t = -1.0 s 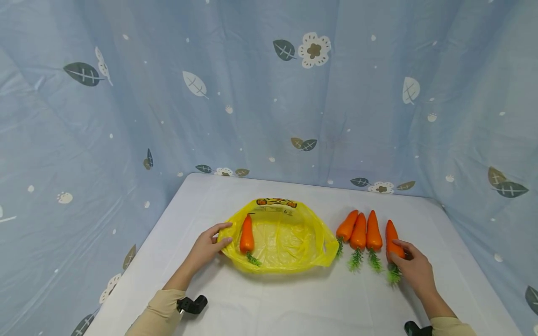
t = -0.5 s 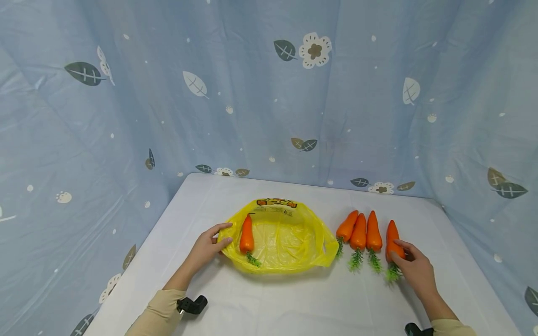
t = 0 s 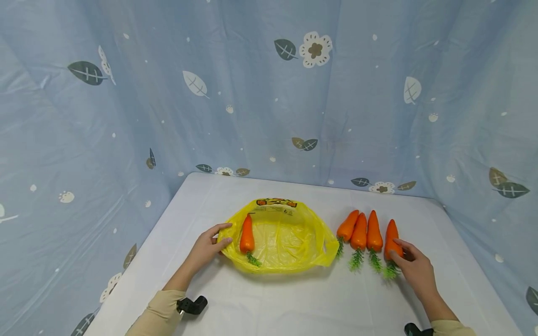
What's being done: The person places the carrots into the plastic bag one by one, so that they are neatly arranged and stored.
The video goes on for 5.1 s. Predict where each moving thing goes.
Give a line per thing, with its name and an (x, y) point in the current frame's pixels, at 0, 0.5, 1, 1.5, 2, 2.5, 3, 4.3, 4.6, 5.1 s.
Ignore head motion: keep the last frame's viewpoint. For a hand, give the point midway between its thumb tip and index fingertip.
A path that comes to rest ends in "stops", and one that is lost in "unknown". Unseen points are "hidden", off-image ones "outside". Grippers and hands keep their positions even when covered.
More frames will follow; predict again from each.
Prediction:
orange toy carrot with green top: (392, 243) (391, 240) (389, 239) (387, 237) (384, 237) (380, 238) (377, 238) (366, 240) (363, 239) (359, 239)
right hand: (394, 247) (393, 244) (391, 244) (388, 243) (385, 243) (382, 242) (379, 242) (369, 246) (367, 245) (363, 246)

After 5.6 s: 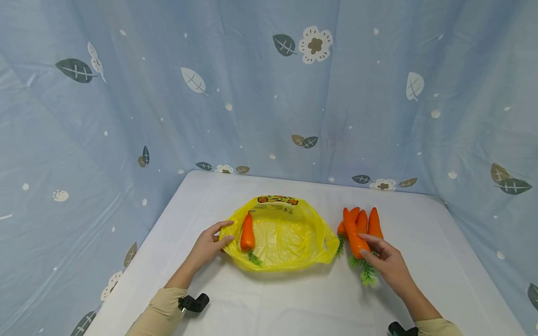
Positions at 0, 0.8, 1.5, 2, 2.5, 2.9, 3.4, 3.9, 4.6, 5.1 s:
orange toy carrot with green top: (356, 237) (349, 238) (344, 237) (339, 236) (333, 237) (327, 238) (321, 238) (313, 236) (303, 234) (296, 234)
right hand: (360, 245) (353, 246) (348, 245) (344, 245) (338, 246) (332, 247) (327, 245) (318, 243) (305, 240) (296, 239)

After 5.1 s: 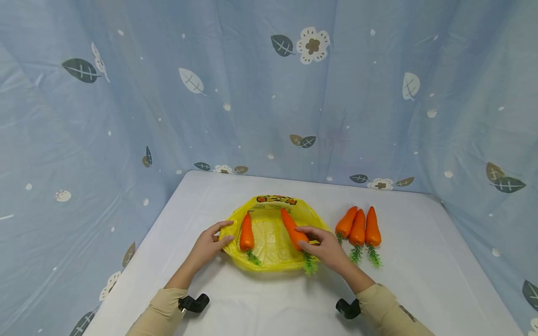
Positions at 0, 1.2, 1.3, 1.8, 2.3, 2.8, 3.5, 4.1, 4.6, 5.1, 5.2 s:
orange toy carrot with green top: (294, 233) (280, 229) (280, 228) (274, 224) (271, 226) (263, 231) stops
right hand: (295, 239) (279, 232) (278, 232) (272, 228) (267, 232) (258, 238) (256, 240) (255, 239) (257, 239) stops

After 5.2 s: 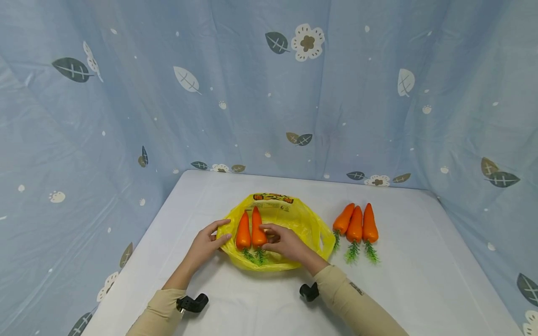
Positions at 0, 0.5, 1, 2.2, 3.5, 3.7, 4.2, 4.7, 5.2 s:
right hand: (258, 239) (264, 237) (272, 237) (285, 234) (300, 233) (303, 232) (311, 230) (318, 229) (326, 229)

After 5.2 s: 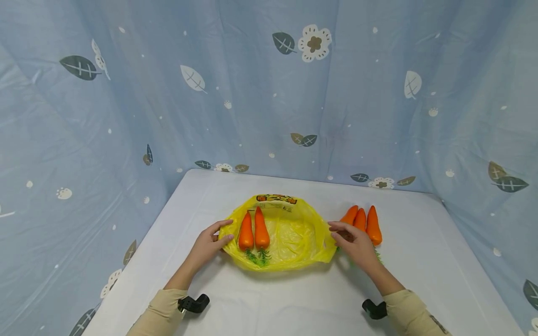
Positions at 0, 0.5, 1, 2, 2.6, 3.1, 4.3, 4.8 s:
orange toy carrot with green top: (373, 229) (373, 229) (373, 229) (373, 229) (373, 229) (373, 230) (378, 237) (381, 240)
right hand: (330, 231) (341, 233) (352, 233) (371, 234) (379, 233) (376, 234) (378, 243) (380, 247)

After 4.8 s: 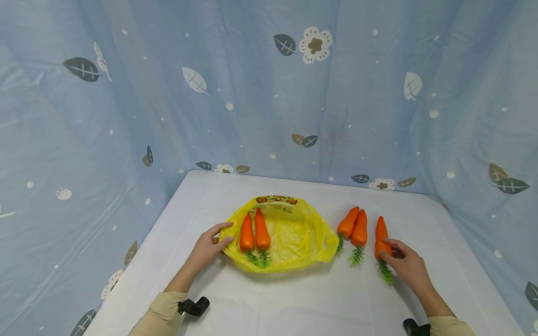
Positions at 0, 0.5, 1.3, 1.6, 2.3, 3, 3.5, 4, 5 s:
orange toy carrot with green top: (382, 241) (382, 241) (381, 241) (382, 240) (380, 239) (378, 238) (376, 237) (372, 238) (365, 240)
right hand: (381, 248) (380, 248) (380, 248) (381, 248) (381, 247) (379, 246) (377, 245) (373, 245) (368, 247)

